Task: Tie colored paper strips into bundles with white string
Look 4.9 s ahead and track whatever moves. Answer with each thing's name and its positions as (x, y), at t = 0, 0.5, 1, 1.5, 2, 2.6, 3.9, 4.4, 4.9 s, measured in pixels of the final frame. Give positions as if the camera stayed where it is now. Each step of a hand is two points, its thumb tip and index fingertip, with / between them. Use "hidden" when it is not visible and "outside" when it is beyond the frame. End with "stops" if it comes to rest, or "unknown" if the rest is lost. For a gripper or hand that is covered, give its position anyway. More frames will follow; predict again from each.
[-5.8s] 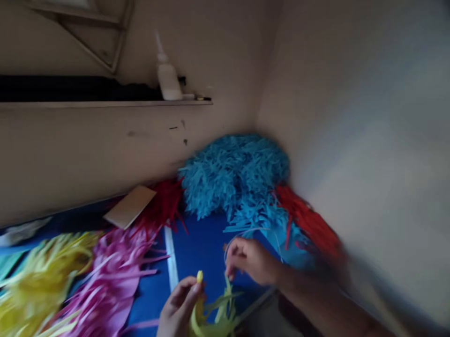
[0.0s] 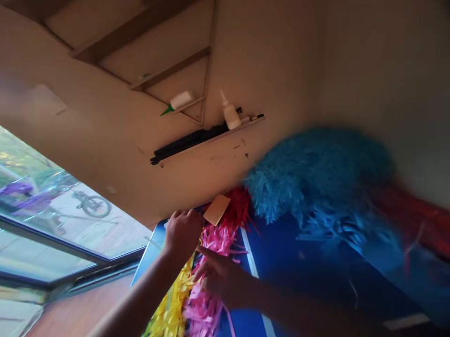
green fringed paper sheet: (171, 242) (209, 246) (202, 240) (275, 273) (281, 279) (276, 279) (276, 274) (276, 274) (275, 270)
left hand: (194, 222)/(197, 226) (196, 237)/(200, 236) (181, 260)/(191, 241) (267, 291)/(279, 279) (272, 297)/(282, 293) (264, 285)/(267, 293) (263, 287)/(271, 285) (263, 282)/(268, 286) (262, 272)/(261, 284)
right hand: (202, 286)/(191, 248) (207, 257)/(200, 249) (191, 260)/(191, 236) (369, 229)/(369, 212) (299, 281)/(299, 285) (286, 271)/(291, 275) (298, 279)/(284, 271) (287, 269)/(292, 270) (285, 262)/(292, 264)

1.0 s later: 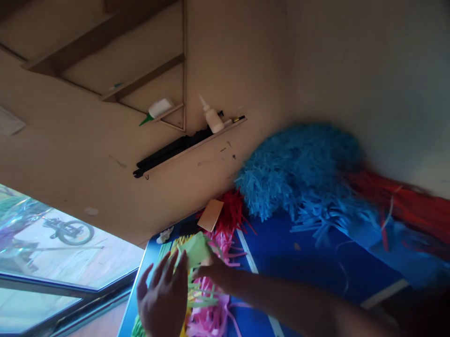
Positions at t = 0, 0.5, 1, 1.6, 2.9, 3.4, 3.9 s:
green fringed paper sheet: (198, 251) (276, 271) (283, 277) (277, 278) (277, 272) (277, 272) (276, 269)
left hand: (178, 276)/(187, 255) (271, 292)/(281, 277) (276, 297)/(285, 290) (267, 286)/(271, 294) (266, 289)/(274, 285) (266, 284)/(271, 286) (263, 273)/(264, 286)
right hand: (188, 275)/(186, 249) (352, 214)/(350, 198) (299, 275)/(300, 280) (286, 267)/(291, 271) (298, 274)/(284, 268) (287, 265)/(291, 266) (284, 258)/(291, 260)

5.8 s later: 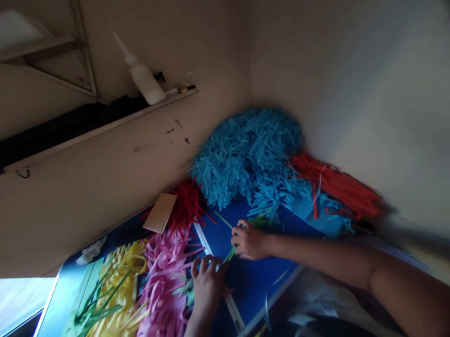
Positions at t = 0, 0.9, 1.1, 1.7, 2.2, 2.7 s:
green fringed paper sheet: (230, 255) (231, 252) (229, 256) (231, 254) (240, 228) (256, 285)
left hand: (222, 273)/(231, 261) (217, 271)/(226, 260) (217, 272)/(225, 262) (219, 263)/(219, 264) (223, 276)/(229, 262) (219, 287)/(226, 284)
right hand: (239, 256)/(241, 253) (235, 246)/(239, 246) (234, 247)/(237, 249) (238, 243)/(240, 244) (229, 250)/(234, 253) (231, 290)/(231, 288)

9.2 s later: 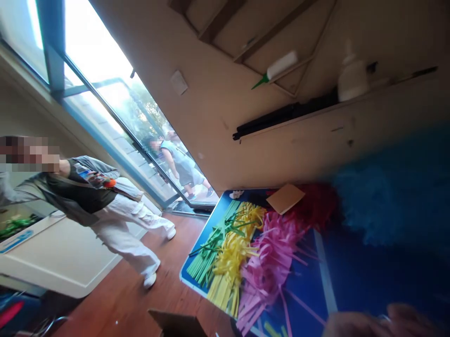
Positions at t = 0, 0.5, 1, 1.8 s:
white string: hidden hidden (361, 290) (346, 309)

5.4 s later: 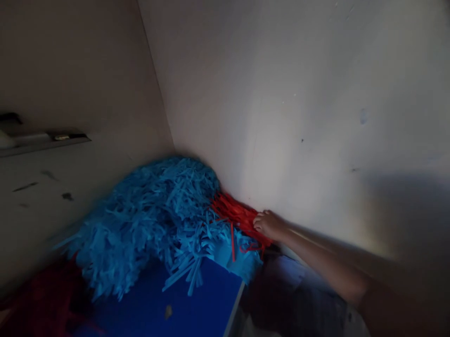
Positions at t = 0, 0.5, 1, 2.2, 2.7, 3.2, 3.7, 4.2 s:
red-orange fringed paper sheet: (252, 223) (250, 213) (131, 303) hidden outside outside outside outside
right hand: (257, 228)/(256, 231) (243, 190)/(239, 193) (99, 303)/(100, 306) unknown

